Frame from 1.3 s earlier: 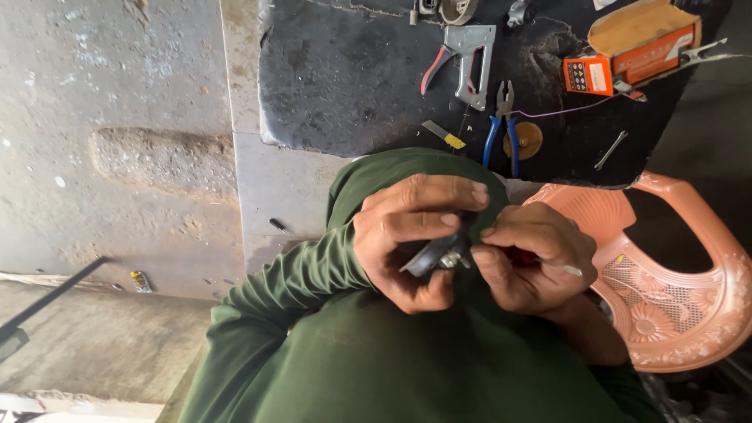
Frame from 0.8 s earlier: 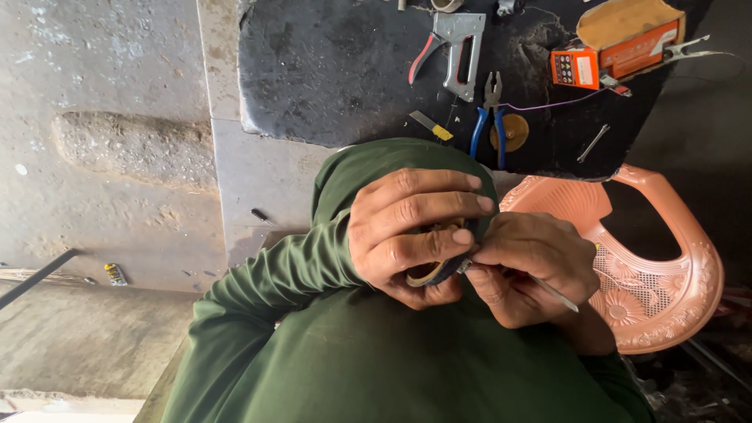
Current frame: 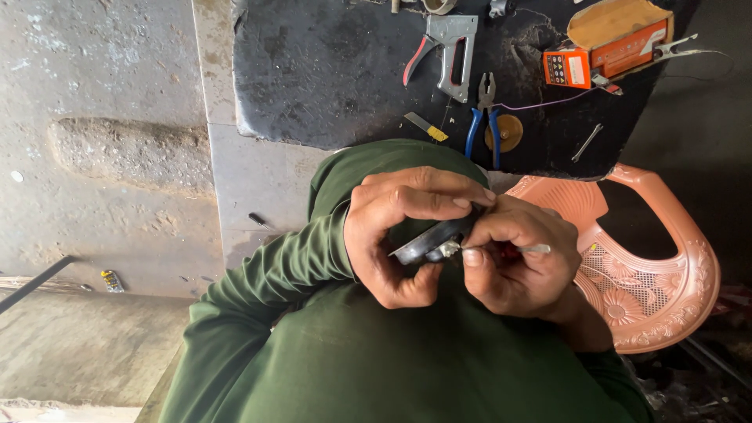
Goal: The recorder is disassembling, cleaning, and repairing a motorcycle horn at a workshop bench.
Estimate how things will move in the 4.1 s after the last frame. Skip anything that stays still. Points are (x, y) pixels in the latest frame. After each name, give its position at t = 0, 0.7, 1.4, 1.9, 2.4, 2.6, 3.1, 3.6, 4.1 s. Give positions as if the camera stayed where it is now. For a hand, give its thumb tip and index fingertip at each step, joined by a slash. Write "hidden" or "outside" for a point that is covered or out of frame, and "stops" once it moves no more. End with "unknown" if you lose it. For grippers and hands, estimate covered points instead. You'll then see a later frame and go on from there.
round metal horn housing: (432, 242) (402, 148) (557, 232) (608, 201) (664, 229) (689, 233) (681, 248) (592, 246) (691, 268)
red-handled flat screwdriver: (517, 250) (470, 143) (586, 214) (649, 165) (707, 164) outside (706, 257) (706, 269) (695, 272)
left hand: (440, 260)/(456, 208) (404, 172)/(401, 108) (585, 276)/(577, 164) (696, 308)/(678, 140) (690, 267)/(681, 206) (705, 257)/(661, 228) (699, 267)/(654, 253) (563, 245)/(523, 187) (686, 295)/(676, 266)
right hand: (465, 244)/(478, 238) (464, 147)/(461, 137) (583, 219)/(578, 204) (643, 182)/(627, 167) (719, 186)/(679, 162) outside (735, 292)/(745, 262) (735, 295)/(748, 268) (718, 305)/(731, 280)

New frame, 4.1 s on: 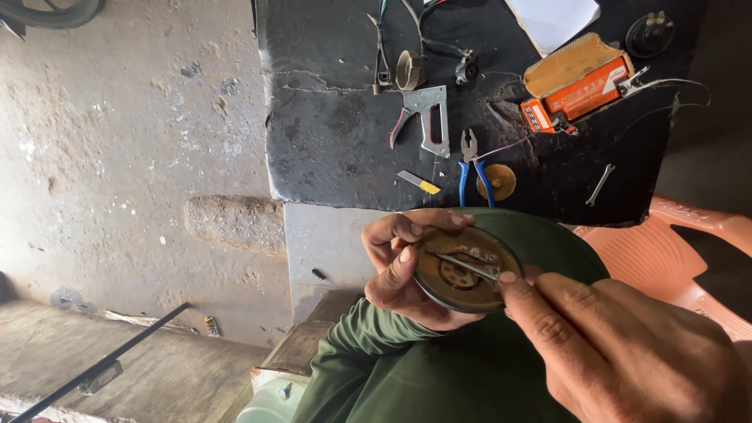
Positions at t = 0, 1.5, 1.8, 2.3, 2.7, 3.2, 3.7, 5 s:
round metal horn housing: (468, 269) (473, 269) (461, 263) (463, 270) (450, 252) (457, 224) (460, 229) (308, 166)
red-handled flat screwdriver: (496, 277) (505, 281) (511, 284) (549, 265) (563, 256) (580, 236) (567, 199) (431, 228)
left hand: (507, 303)/(404, 259) (517, 301)/(414, 265) (507, 298)/(401, 259) (504, 316)/(432, 222) (474, 304)/(439, 185) (484, 281)/(445, 168) (482, 296)/(449, 170) (324, 186)/(303, 141)
right hand: (535, 313)/(516, 283) (553, 313)/(529, 284) (544, 314)/(533, 277) (560, 280)/(570, 255) (568, 260)/(576, 244) (574, 246)/(582, 223) (564, 213)/(558, 205) (423, 242)/(427, 232)

